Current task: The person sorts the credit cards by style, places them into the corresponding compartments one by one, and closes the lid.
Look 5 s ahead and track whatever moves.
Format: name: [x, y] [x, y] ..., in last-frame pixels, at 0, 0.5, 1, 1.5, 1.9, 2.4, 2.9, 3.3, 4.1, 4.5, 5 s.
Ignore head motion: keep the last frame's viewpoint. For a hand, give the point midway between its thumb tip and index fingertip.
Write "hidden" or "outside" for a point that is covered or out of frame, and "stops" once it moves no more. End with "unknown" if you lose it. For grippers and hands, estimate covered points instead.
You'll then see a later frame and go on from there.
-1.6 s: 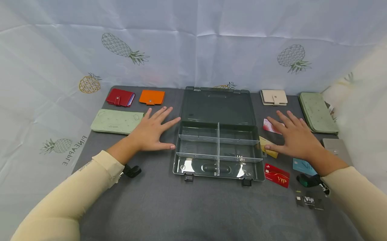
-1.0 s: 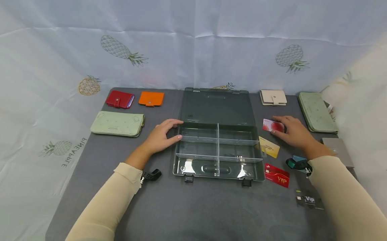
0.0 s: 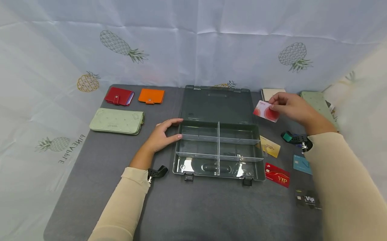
pink and white card: [267, 111] [224, 117] [203, 126] [198, 133] stops
dark blue VIP card: hidden [304, 144] [304, 144] [304, 144] [304, 144] [304, 144] [304, 143] [304, 142] [301, 141] [302, 145] [296, 139]
right hand: [271, 105] [227, 111] [203, 121] [197, 127] [202, 125] [228, 126] [275, 131] [304, 137] [301, 139] [303, 138] [296, 133]

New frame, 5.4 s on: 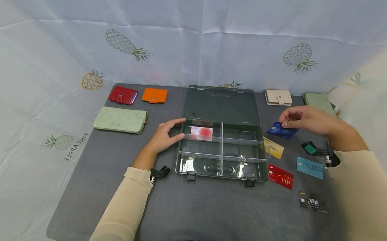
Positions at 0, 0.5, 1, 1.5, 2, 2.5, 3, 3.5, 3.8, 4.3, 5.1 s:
dark blue VIP card: [282, 131] [254, 127] [241, 135] [240, 136] [236, 135] stops
gold card: [273, 147] [273, 147] [273, 147] [273, 147] [273, 147] [273, 147] [273, 147] [273, 148] [275, 147] [276, 146] [278, 140]
right hand: [284, 124] [254, 122] [238, 132] [237, 132] [241, 132] [266, 135] [280, 144] [277, 151] [279, 150] [284, 145] [288, 138]

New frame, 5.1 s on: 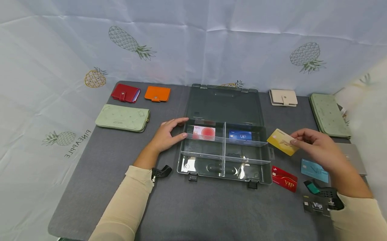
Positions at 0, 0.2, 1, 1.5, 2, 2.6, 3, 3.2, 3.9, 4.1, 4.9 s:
gold card: [284, 142] [274, 141] [229, 138] [213, 140] [205, 145] [203, 150] stops
right hand: [293, 140] [283, 138] [238, 135] [219, 137] [210, 143] [207, 148] [207, 147] [210, 145] [246, 152] [258, 156] [294, 179]

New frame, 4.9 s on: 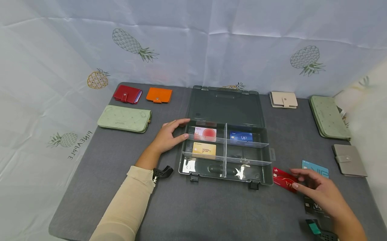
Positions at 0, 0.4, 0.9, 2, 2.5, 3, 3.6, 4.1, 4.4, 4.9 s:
red VIP card: [285, 179] [285, 179] [285, 179] [287, 177] [295, 170] [293, 160] [273, 151] [252, 150] [246, 153] [245, 156]
right hand: [294, 179] [293, 181] [290, 183] [296, 174] [305, 167] [303, 156] [281, 145] [259, 145] [252, 148] [250, 153]

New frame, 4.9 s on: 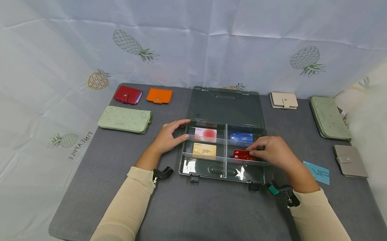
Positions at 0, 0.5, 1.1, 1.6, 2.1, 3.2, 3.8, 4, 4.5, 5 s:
light blue VIP card: [318, 173] [318, 173] [318, 173] [318, 173] [315, 172] [314, 176] [305, 173] [296, 169] [265, 163] [238, 165]
right hand: [250, 153] [251, 154] [270, 155] [302, 163] [322, 172] [323, 172] [317, 168] [308, 164] [275, 157] [245, 160]

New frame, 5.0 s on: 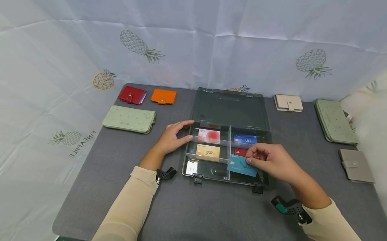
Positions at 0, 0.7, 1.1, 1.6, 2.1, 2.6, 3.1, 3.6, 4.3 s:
light blue VIP card: [243, 166] [216, 169] [212, 171] stops
black VIP card: [324, 212] [324, 212] [324, 212] [324, 212] [324, 212] [324, 212] [324, 212] [325, 212] [323, 204]
right hand: [249, 162] [219, 164] [215, 170] [213, 171] [219, 172] [261, 176] [305, 195] [332, 216] [334, 202]

